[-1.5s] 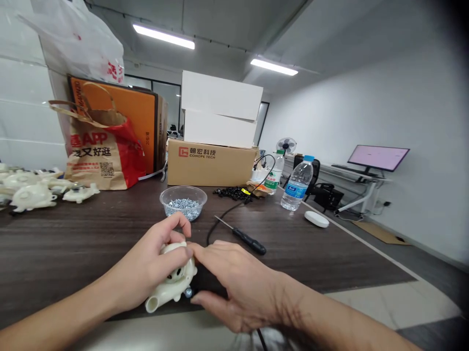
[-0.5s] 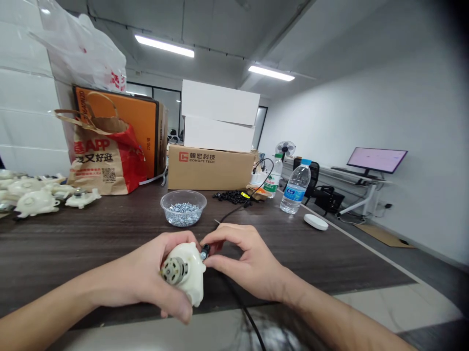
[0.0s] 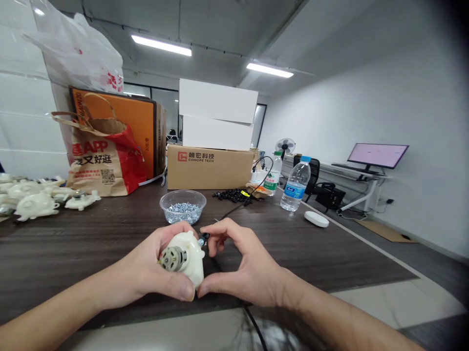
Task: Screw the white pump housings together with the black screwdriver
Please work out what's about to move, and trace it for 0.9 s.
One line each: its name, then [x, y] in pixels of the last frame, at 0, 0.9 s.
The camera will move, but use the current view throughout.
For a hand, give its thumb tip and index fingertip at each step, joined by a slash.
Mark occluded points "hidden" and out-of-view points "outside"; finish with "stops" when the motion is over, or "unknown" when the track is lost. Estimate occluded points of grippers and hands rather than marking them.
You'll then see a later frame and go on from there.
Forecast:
white pump housing with motor: [184, 260] [183, 283]
left hand: [198, 294]/[196, 250] [173, 337]/[189, 266]
right hand: [193, 299]/[200, 239] [198, 309]/[194, 256]

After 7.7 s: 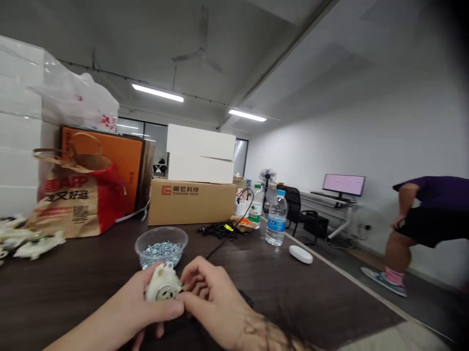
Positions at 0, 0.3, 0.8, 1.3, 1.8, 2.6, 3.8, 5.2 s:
white pump housing with motor: [163, 286] [162, 284] [163, 283] [157, 294] [157, 314] [149, 335] hidden hidden
small black rubber foot: hidden [182, 283] [189, 272] [185, 276] [183, 285] [177, 297] hidden hidden
left hand: [182, 310]/[172, 285] [179, 307]/[171, 274] [176, 294]/[171, 281] [173, 312]/[171, 276] [174, 343]/[175, 295] [172, 311]/[163, 326] unknown
right hand: [178, 299]/[178, 288] [180, 282]/[185, 281] [186, 272]/[191, 272] [186, 276]/[188, 274] [179, 294]/[184, 282] [175, 304]/[173, 300] [155, 263]/[148, 257] [168, 236]/[163, 237]

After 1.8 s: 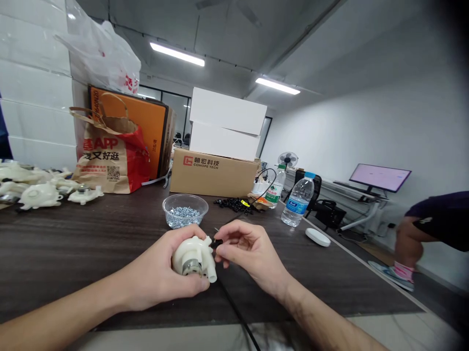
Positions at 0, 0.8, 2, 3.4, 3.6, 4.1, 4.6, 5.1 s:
white pump housing with motor: [193, 260] [189, 274] hidden hidden [191, 270] [185, 264] stops
small black rubber foot: [216, 243] [210, 251] hidden hidden [207, 256] [202, 242] stops
small silver screw: hidden hidden hidden hidden hidden [211, 251] [199, 258] [200, 255]
left hand: [211, 284]/[208, 250] [208, 260]/[199, 270] unknown
right hand: [214, 248]/[216, 240] [209, 256]/[208, 252] [181, 223]/[175, 217] [195, 202]/[191, 202] [215, 218]/[207, 218] [211, 248]/[209, 251] [197, 260]/[197, 259] [197, 257]/[201, 256]

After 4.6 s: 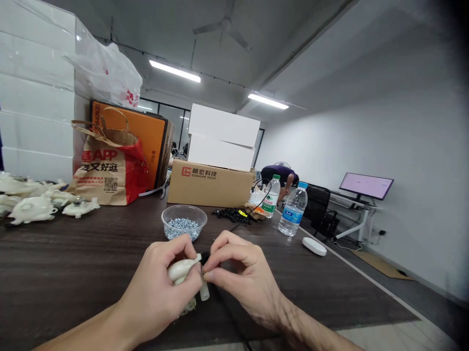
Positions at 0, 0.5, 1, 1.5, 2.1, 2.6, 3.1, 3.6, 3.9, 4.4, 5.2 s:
white pump housing with motor: [187, 278] [187, 276] [187, 279] [184, 286] [185, 294] [190, 301] [193, 299] [192, 290] [179, 256] [169, 242] [166, 239]
black screwdriver: [242, 262] [242, 262] [242, 262] [242, 262] [242, 262] [242, 262] [242, 262] [242, 262] [238, 258] [249, 219] [224, 250]
small black rubber foot: [204, 257] [204, 256] [205, 260] [208, 271] [209, 273] [211, 279] [209, 272] [206, 262] [186, 229] [169, 214] [165, 211]
small silver screw: [202, 272] [203, 269] [204, 272] [204, 276] hidden hidden hidden hidden hidden [173, 223] [169, 221]
left hand: [200, 264]/[189, 274] [200, 262]/[189, 274] [196, 269]/[190, 279] [195, 281]/[189, 283] [209, 266]/[201, 275] unknown
right hand: [201, 274]/[202, 273] [200, 271]/[204, 270] [199, 279]/[203, 252] [200, 289]/[194, 270] [203, 292]/[195, 275] [203, 299]/[193, 280] [204, 292]/[195, 268] [218, 267]/[217, 245] [244, 266]/[252, 264] [253, 221]/[255, 217] [237, 262]/[236, 261]

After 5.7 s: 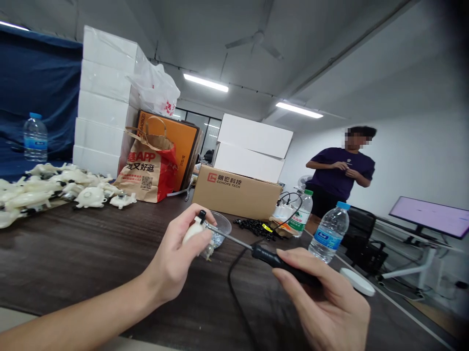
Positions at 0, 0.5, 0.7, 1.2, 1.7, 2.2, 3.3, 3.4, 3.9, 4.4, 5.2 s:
black screwdriver: [262, 253] [261, 251] [259, 248] [259, 248] [254, 246] [251, 242] [249, 245] [249, 244] [251, 240] [250, 243] [245, 243]
left hand: [213, 225]/[214, 226] [215, 227]/[215, 212] [216, 226]/[216, 216] [216, 225]/[217, 216] [211, 221]/[212, 216] [209, 221]/[209, 216] [206, 223]/[209, 215] [206, 223]/[209, 214] [208, 226]/[213, 211] [205, 225]/[210, 217] [205, 225]/[209, 216]
right hand: [277, 267]/[277, 257] [275, 262]/[275, 256] [275, 258]/[275, 252] [276, 257]/[276, 251] [274, 259]/[274, 252] [279, 252]/[272, 249] [272, 246]/[269, 270] [272, 246]/[265, 258] [278, 246]/[271, 245] [280, 249]/[275, 250] [268, 250]/[262, 252]

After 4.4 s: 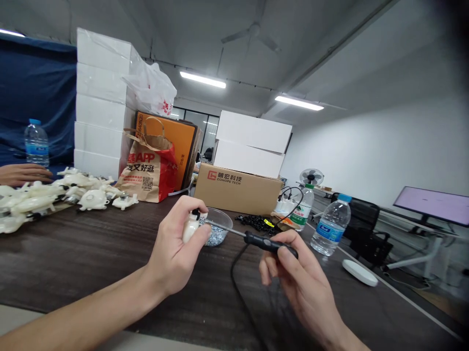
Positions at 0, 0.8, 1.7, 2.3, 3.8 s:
right hand: [280, 243]/[275, 244] [268, 244]/[262, 247] [273, 243]/[268, 255] [274, 241]/[267, 261] [276, 238]/[270, 264]

